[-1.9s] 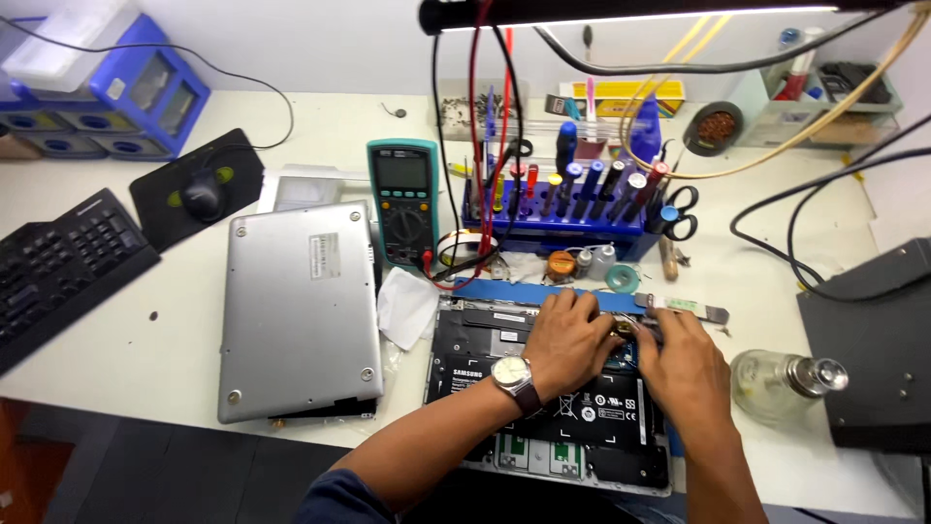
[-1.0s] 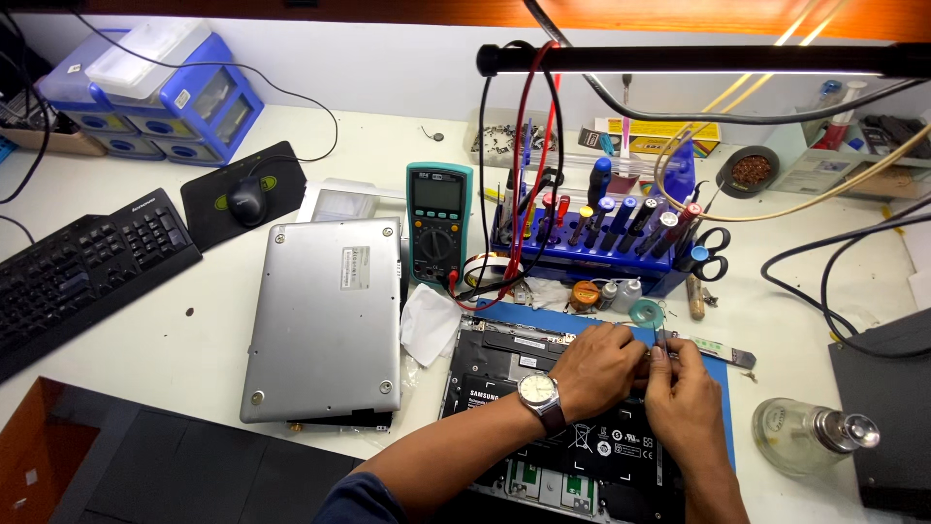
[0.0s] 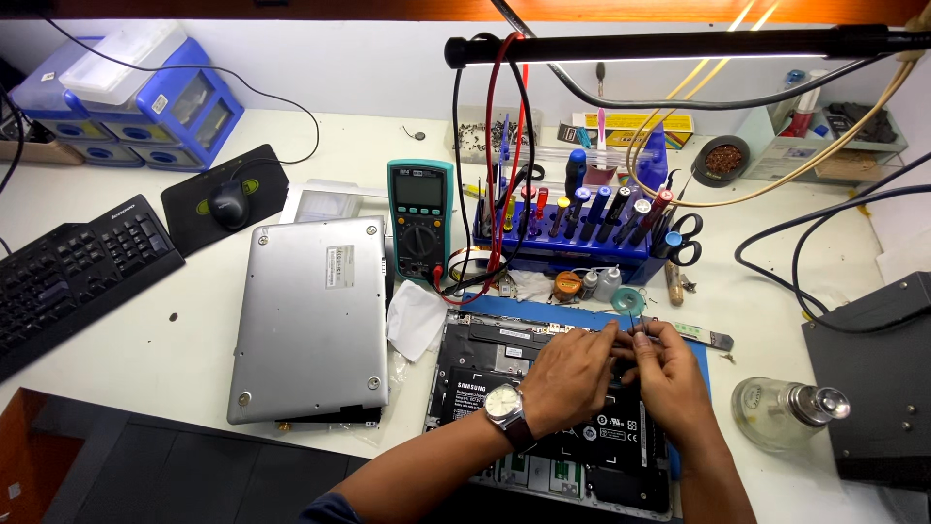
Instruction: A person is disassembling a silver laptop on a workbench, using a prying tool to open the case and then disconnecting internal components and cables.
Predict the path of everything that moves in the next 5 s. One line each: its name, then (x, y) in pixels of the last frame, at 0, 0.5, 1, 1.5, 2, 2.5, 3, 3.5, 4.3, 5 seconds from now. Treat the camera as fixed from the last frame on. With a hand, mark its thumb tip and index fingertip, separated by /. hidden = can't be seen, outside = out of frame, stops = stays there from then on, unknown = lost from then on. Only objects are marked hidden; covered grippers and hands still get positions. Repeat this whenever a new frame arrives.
dark-handled metal tweezers: (636, 327) (623, 362) (609, 366) (637, 379) (638, 391) (636, 388) (634, 389) (642, 391) stops
left hand: (608, 365)/(615, 323) (587, 408)/(583, 365) (586, 429)/(578, 374) (583, 428)/(566, 374) (571, 410)/(563, 378) (568, 383)/(562, 379) (597, 415)/(596, 391) (594, 390)/(586, 387) (591, 390)/(584, 388) (581, 407)/(579, 401)
right hand: (634, 338)/(628, 332) (630, 367)/(621, 369) (616, 369)/(605, 373) (641, 384)/(631, 387) (640, 390)/(630, 389) (641, 388)/(631, 388) (632, 393)/(629, 379) (634, 393)/(628, 377) (632, 393)/(630, 380) (627, 396)/(622, 381)

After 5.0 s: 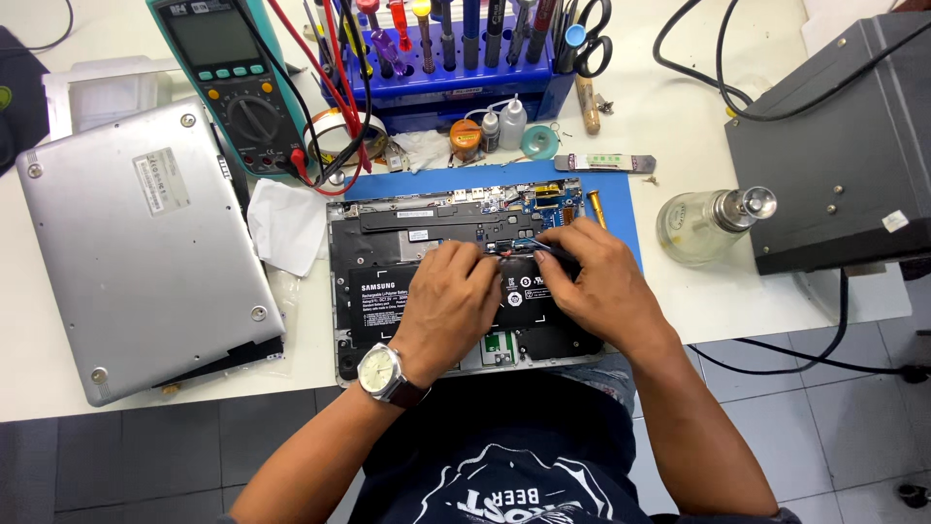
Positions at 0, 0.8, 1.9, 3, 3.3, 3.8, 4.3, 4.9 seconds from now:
dark-handled metal tweezers: (553, 252) (511, 261) (515, 253) (534, 241) (521, 253) stops
left hand: (495, 278)/(493, 272) (467, 267)/(463, 250) (465, 224)/(479, 206) (504, 259)/(467, 179) (504, 259)/(479, 192) (504, 263)/(483, 200) stops
right hand: (540, 253)/(535, 238) (515, 269)/(502, 268) (514, 256)/(516, 252) (526, 240)/(528, 233) (522, 256)/(524, 248) stops

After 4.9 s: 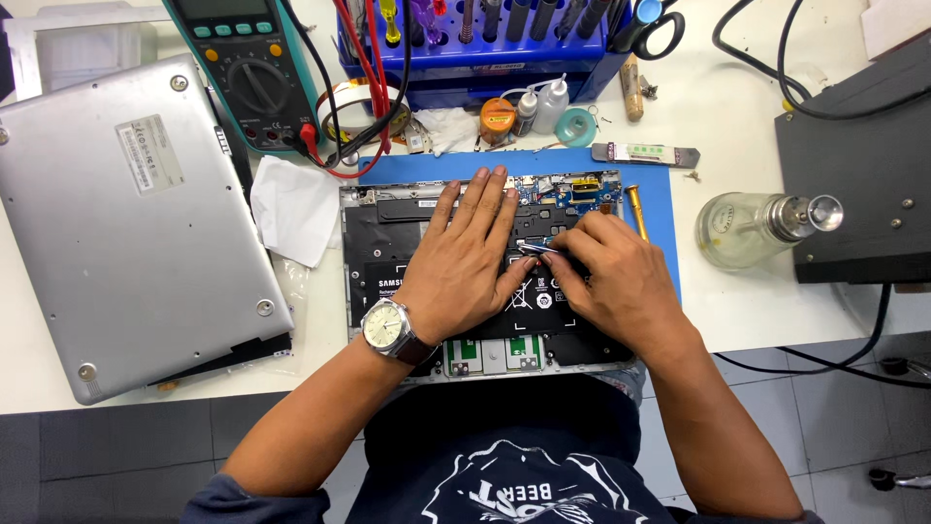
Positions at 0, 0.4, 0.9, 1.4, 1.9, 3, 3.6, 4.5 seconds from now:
dark-handled metal tweezers: (550, 252) (549, 250) (549, 249) (553, 252) (553, 249) (608, 242) (621, 241) (619, 246)
left hand: (536, 262)/(516, 193) (536, 262)/(516, 193) (536, 263)/(517, 194) (535, 262)/(514, 194) (535, 262)/(514, 194) (527, 266)/(552, 230) (532, 269)/(554, 262) (540, 273)/(560, 269)
right hand: (548, 255)/(554, 248) (549, 251)/(558, 246) (552, 252)/(557, 244) (564, 259)/(554, 250) (564, 254)/(558, 247) (602, 248)/(603, 235) (611, 241)/(611, 225) (613, 249)/(614, 235)

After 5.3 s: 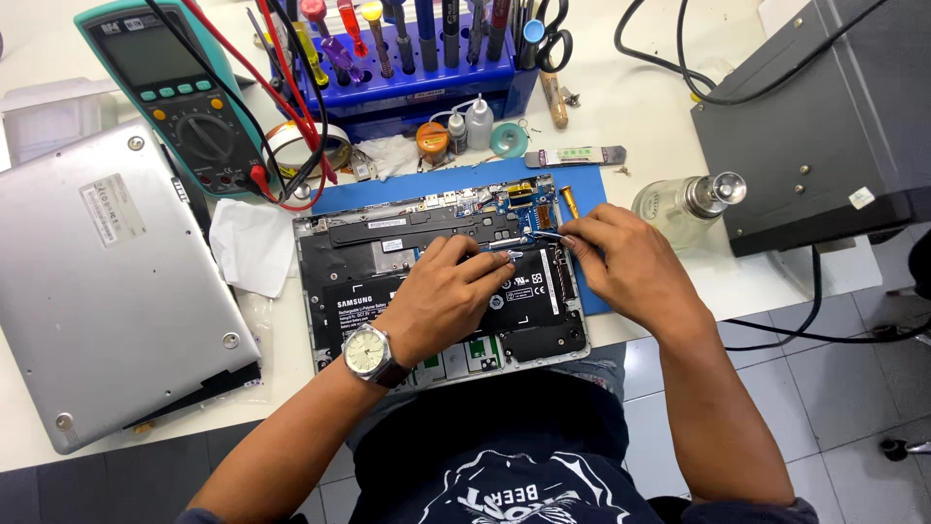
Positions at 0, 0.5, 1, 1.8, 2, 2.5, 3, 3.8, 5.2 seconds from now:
dark-handled metal tweezers: (561, 236) (551, 235) (551, 236) (569, 235) (570, 237) (571, 238) (563, 245) (601, 219) (595, 232)
left hand: (494, 280)/(509, 274) (494, 279)/(510, 271) (492, 280)/(510, 269) (536, 305)/(531, 244) (535, 307)/(532, 245) (532, 307)/(528, 244) (529, 305)/(519, 246) (512, 283)/(499, 283) (513, 289)/(500, 286)
right hand: (568, 237)/(561, 234) (557, 231)/(549, 229) (557, 237)/(557, 233) (552, 236)/(559, 236) (553, 239)/(561, 238) (555, 240)/(563, 237) (554, 244)/(562, 243) (596, 219)/(599, 216) (568, 231)/(584, 234)

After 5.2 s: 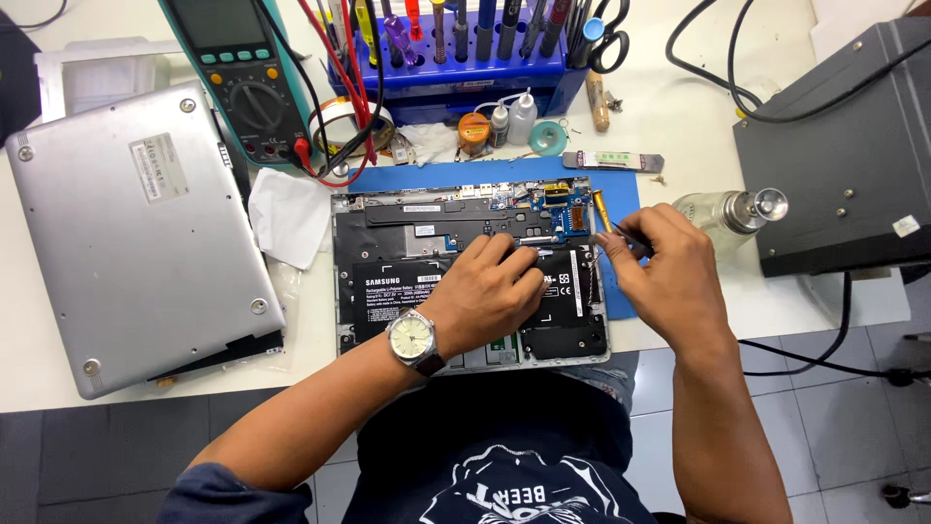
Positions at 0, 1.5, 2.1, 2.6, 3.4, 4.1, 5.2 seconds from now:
dark-handled metal tweezers: (628, 239) (547, 212) (542, 222) (535, 217) (541, 214) (534, 215) (542, 219)
left hand: (540, 286)/(527, 282) (520, 244)/(505, 207) (517, 250)/(505, 210) stops
right hand: (600, 235)/(617, 239) (540, 221)/(544, 204) (541, 230)/(546, 224) (538, 226)/(548, 227) (547, 213)/(548, 225) (538, 227)/(539, 220) (544, 229)/(539, 215)

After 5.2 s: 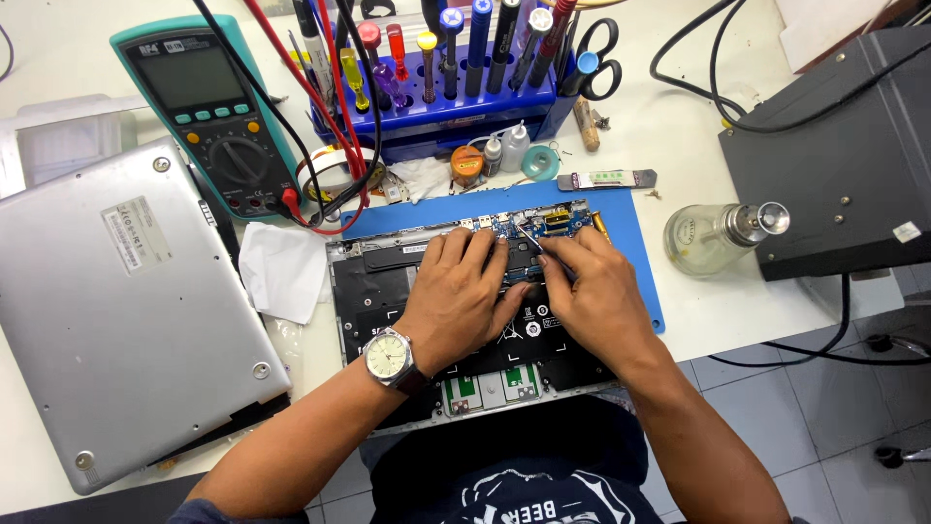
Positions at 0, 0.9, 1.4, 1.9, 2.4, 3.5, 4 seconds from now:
dark-handled metal tweezers: (541, 249) (541, 232) (563, 200) (569, 210) (533, 238) (628, 224) (614, 228)
left hand: (521, 287)/(502, 245) (524, 298)/(514, 279) (524, 304)/(513, 289) (525, 307)/(514, 288) (525, 308)/(513, 287) (519, 309)/(509, 291) (524, 298)/(522, 273)
right hand: (544, 258)/(537, 245) (525, 251)/(529, 215) (549, 209)/(557, 210) (550, 207)/(549, 213) (517, 239)/(517, 232) (622, 242)/(625, 221) (600, 258)/(606, 246)

